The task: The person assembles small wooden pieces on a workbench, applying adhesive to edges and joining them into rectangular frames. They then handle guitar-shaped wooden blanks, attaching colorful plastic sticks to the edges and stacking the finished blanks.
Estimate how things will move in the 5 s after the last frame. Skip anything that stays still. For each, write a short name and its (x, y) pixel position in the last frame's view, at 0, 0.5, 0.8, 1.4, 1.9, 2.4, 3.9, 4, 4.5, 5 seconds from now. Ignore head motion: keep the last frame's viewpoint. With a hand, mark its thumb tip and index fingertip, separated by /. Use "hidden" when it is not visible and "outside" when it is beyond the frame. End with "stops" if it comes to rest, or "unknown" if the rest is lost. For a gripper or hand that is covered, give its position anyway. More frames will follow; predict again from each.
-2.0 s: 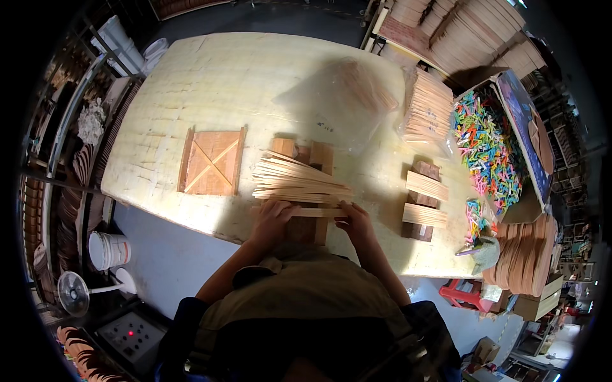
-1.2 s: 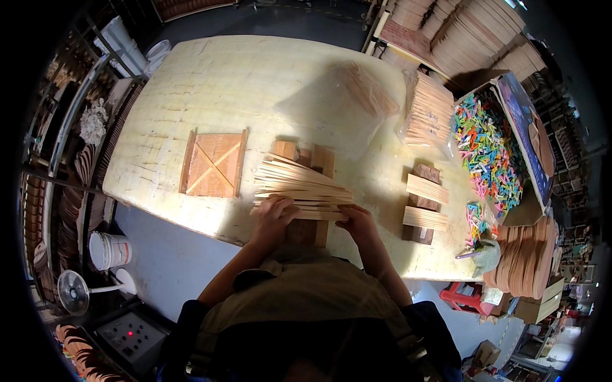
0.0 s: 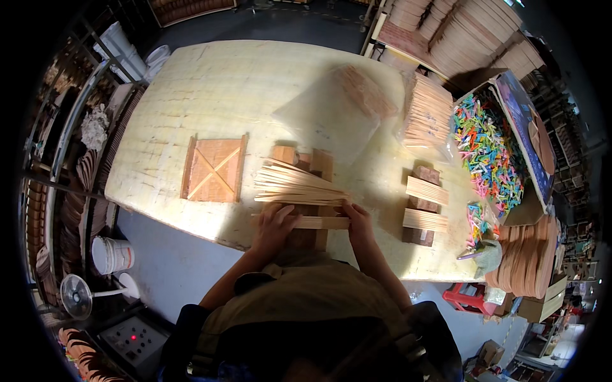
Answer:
right hand: (344, 203)/(339, 206) (345, 202)/(337, 204) (344, 201)/(338, 205) (349, 195)/(345, 201) (350, 203)/(347, 209) (356, 201)/(353, 205) (343, 199)/(338, 201) (343, 199)/(339, 201) stops

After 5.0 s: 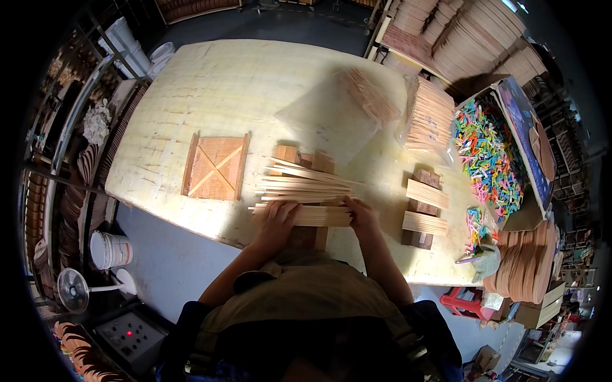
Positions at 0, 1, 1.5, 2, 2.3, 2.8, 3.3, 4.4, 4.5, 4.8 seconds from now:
bundle of thin wooden strips: (304, 216) (302, 217) (305, 217) (305, 218) (304, 217) (305, 216) (303, 217) (301, 228) stops
left hand: (292, 226)/(300, 207) (291, 229)/(299, 208) (290, 231)/(302, 211) (294, 232)/(301, 211) (292, 230)/(301, 210) (290, 230)/(302, 210) (293, 231)/(301, 210) (242, 204)/(251, 191) (256, 199)/(252, 183) (290, 201)/(295, 185)
right hand: (348, 198)/(344, 201) (348, 201)/(341, 199) (350, 229)/(344, 221) (352, 224)/(347, 219) (350, 219)/(344, 213) (346, 215)/(341, 209) (346, 207)/(343, 208) (360, 210)/(353, 198) (358, 198)/(352, 195) (347, 190)/(342, 193)

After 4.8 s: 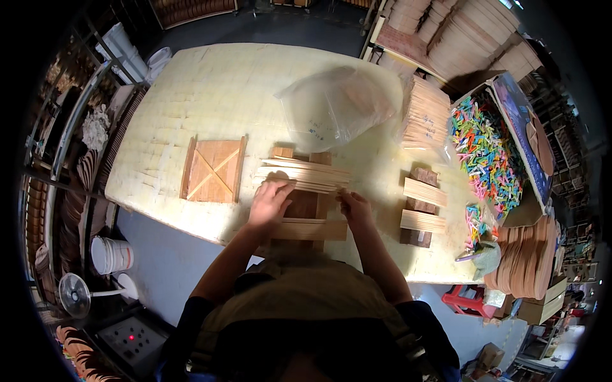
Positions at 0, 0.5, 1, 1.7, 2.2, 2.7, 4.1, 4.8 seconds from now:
bundle of thin wooden strips: (305, 176) (304, 194) (303, 197) (303, 195) stops
right hand: (344, 190)/(339, 193) (342, 200)/(338, 203) (352, 187)/(339, 191) (344, 192)/(339, 190) (342, 187)/(340, 192) (346, 186)/(342, 188) (342, 184)/(339, 184) (343, 177)/(342, 183)

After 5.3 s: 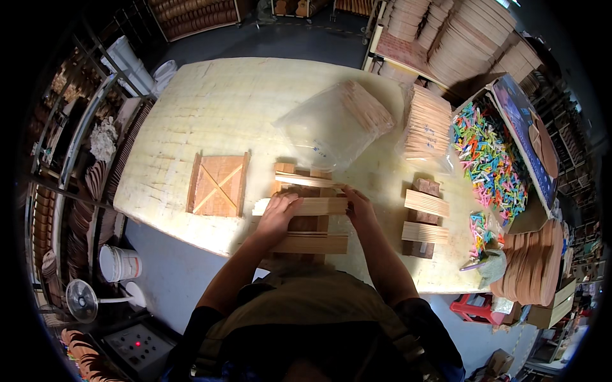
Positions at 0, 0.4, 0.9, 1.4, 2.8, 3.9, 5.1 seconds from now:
left hand: (291, 213)/(301, 200) (292, 213)/(302, 200) (291, 215)/(302, 198) (290, 215)/(301, 199) (291, 216)/(301, 199) (291, 214)/(302, 197) (240, 218)/(260, 207)
right hand: (347, 189)/(343, 191) (347, 194)/(345, 195) (350, 201)/(343, 198) (348, 212)/(346, 204) (355, 187)/(348, 191) (360, 179)/(372, 170) (373, 224)/(362, 210)

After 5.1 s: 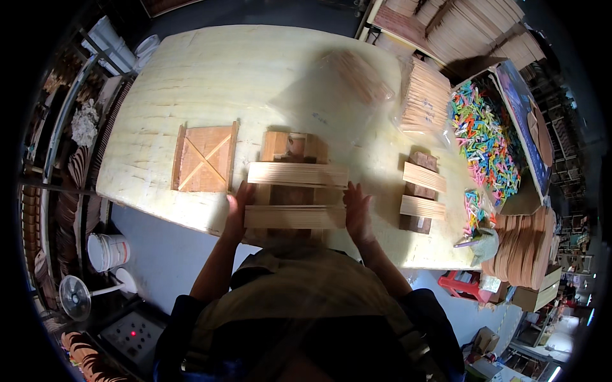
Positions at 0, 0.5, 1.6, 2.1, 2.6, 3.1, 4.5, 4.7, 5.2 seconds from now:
bundle of thin wooden strips: (295, 217) (295, 217) (302, 215) (290, 206) (289, 206) (289, 207) (465, 248) (470, 248) (479, 252)
grey-green cloth: (487, 244) (487, 244) (487, 244) (488, 245) (506, 246) stops
purple-handled glue brush: (465, 244) (465, 244) (465, 244) (465, 244) (465, 244) (465, 244) (490, 261) (487, 262) (486, 266)
left hand: (230, 192)/(251, 179) (285, 227)/(285, 192) (278, 220)/(281, 207) (263, 210)/(266, 199) (265, 203)/(265, 197) (264, 205)/(265, 198) (455, 237)/(454, 250) (459, 236)/(459, 249) (469, 240)/(471, 256)
right hand: (370, 197)/(357, 182) (373, 213)/(375, 196) (368, 233)/(384, 216) (466, 248)/(465, 252) (501, 248)/(501, 248) (487, 255)/(488, 253) (483, 262)/(483, 262) (483, 263)/(479, 263) (476, 275)/(480, 272)

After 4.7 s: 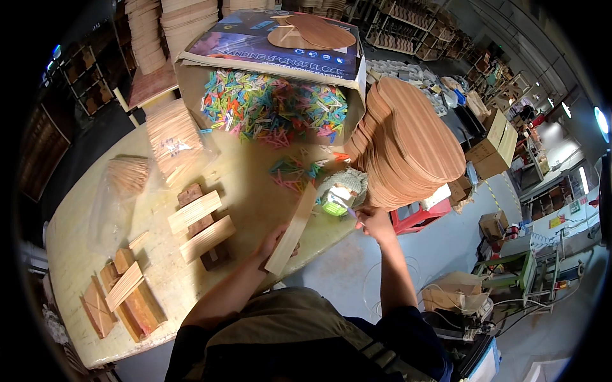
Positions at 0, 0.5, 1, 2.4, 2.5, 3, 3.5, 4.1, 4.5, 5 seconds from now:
bundle of thin wooden strips: (292, 230) (298, 228) (293, 233) (288, 238) (288, 240) (285, 243) (281, 242) (276, 243) (273, 240) (271, 232)
purple-handled glue brush: (352, 213) (323, 233) (355, 205) (320, 239) (339, 216) (337, 204) (321, 226) (352, 204) (353, 211) (289, 275)
left hand: (283, 223)/(298, 233) (290, 221)/(313, 230) (282, 223)/(306, 233) (276, 231)/(301, 240) (275, 235)/(301, 244) (269, 244)/(293, 252) (268, 240)/(292, 248) (264, 239)/(288, 246) (262, 234)/(287, 240) (261, 225)/(288, 228)
right hand: (358, 213)/(357, 215) (338, 245)/(339, 237) (363, 216)/(365, 215) (340, 239)/(337, 231) (342, 224)/(340, 217) (348, 219)/(347, 214) (342, 230)/(339, 224) (359, 215)/(359, 212) (353, 212)/(355, 211) (314, 271)/(312, 265)

